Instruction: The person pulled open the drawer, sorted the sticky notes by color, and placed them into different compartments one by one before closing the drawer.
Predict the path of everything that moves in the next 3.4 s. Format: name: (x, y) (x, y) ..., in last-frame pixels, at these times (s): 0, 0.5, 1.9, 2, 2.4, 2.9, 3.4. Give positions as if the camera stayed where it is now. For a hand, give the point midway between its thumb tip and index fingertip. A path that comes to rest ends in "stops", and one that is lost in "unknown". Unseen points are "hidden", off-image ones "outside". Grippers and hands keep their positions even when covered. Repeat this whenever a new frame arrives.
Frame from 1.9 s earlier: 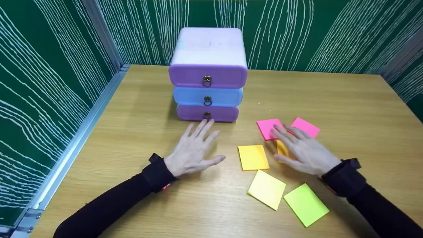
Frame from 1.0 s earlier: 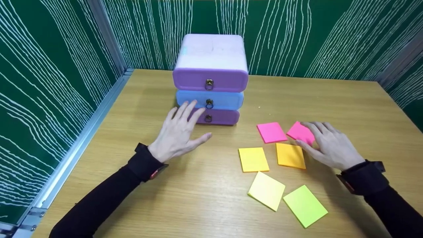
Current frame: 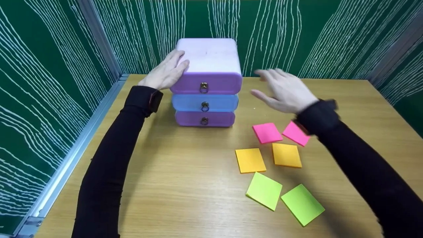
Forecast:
large purple drawer: (206, 83) (204, 86) (203, 105) stops
pink sticky note pad: (296, 134) (296, 134) (296, 132) (296, 132) (293, 120) (246, 72) (196, 83)
left hand: (195, 53) (193, 56) (189, 60) (189, 60) unknown
right hand: (264, 83) (245, 83) (304, 136) (304, 137) (303, 123) (260, 79) (212, 85)

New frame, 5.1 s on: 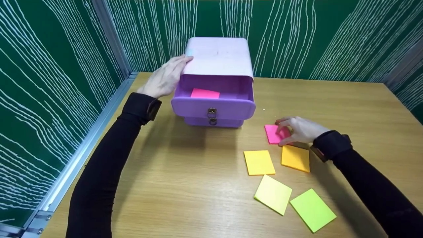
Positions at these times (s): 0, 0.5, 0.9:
pink sticky note pad: (278, 134) (282, 126) (285, 83)
right hand: (285, 139) (289, 127) (292, 88)

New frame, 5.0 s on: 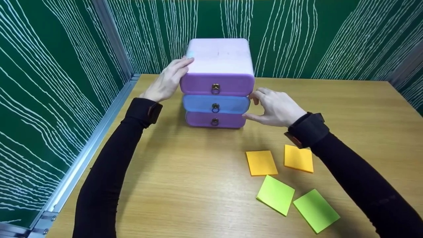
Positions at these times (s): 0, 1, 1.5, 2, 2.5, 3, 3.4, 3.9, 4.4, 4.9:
blue drawer: (216, 104) (214, 120) (214, 130) stops
orange sticky note pad: (262, 163) (262, 163) (262, 163) (261, 163) (265, 160) (275, 141) (270, 109) (220, 106) (209, 117) (208, 116)
right hand: (256, 107) (257, 124) (268, 140) (265, 165) (270, 159) (282, 142) (278, 112) (232, 112) (224, 118) (271, 129)

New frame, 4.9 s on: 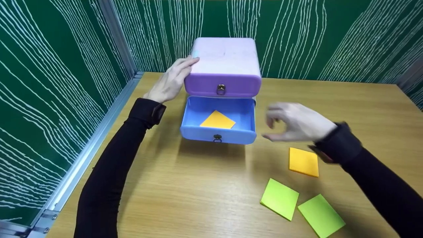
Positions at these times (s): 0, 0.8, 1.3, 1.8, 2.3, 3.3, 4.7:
orange sticky note pad: (303, 162) (301, 160) (296, 145) (270, 113) (231, 112) (214, 122) (216, 123)
right hand: (277, 132) (308, 166) (306, 150) (282, 121) (243, 120) (225, 118) (236, 165)

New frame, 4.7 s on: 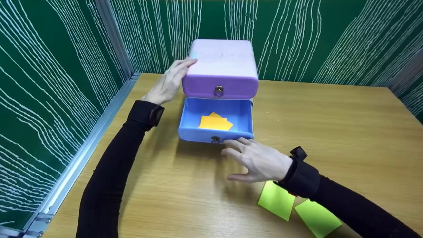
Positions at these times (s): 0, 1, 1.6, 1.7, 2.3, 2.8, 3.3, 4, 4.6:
blue drawer: (215, 134) (219, 106) stops
small purple drawer: hidden (216, 122) (216, 122) (216, 122) (216, 122) (218, 123) (217, 131) (215, 141) (215, 148)
right hand: (233, 165) (230, 136) (236, 145) (239, 145) (258, 124) (257, 124) (255, 133) (255, 147) (257, 159)

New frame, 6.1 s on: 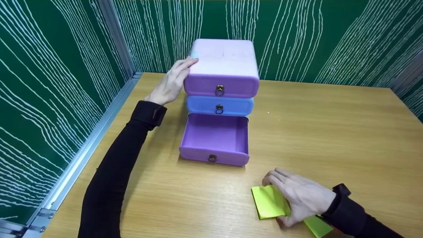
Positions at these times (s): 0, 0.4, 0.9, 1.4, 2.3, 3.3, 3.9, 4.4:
yellow-green sticky note pad: (270, 202) (265, 164) (223, 134) (208, 131) (206, 141) stops
lime green sticky note pad: (318, 226) (318, 226) (318, 226) (318, 226) (318, 226) (314, 215) (311, 209) (277, 171)
right hand: (280, 201) (278, 168) (238, 140) (225, 137) (287, 178) (314, 214) (312, 209) (283, 169)

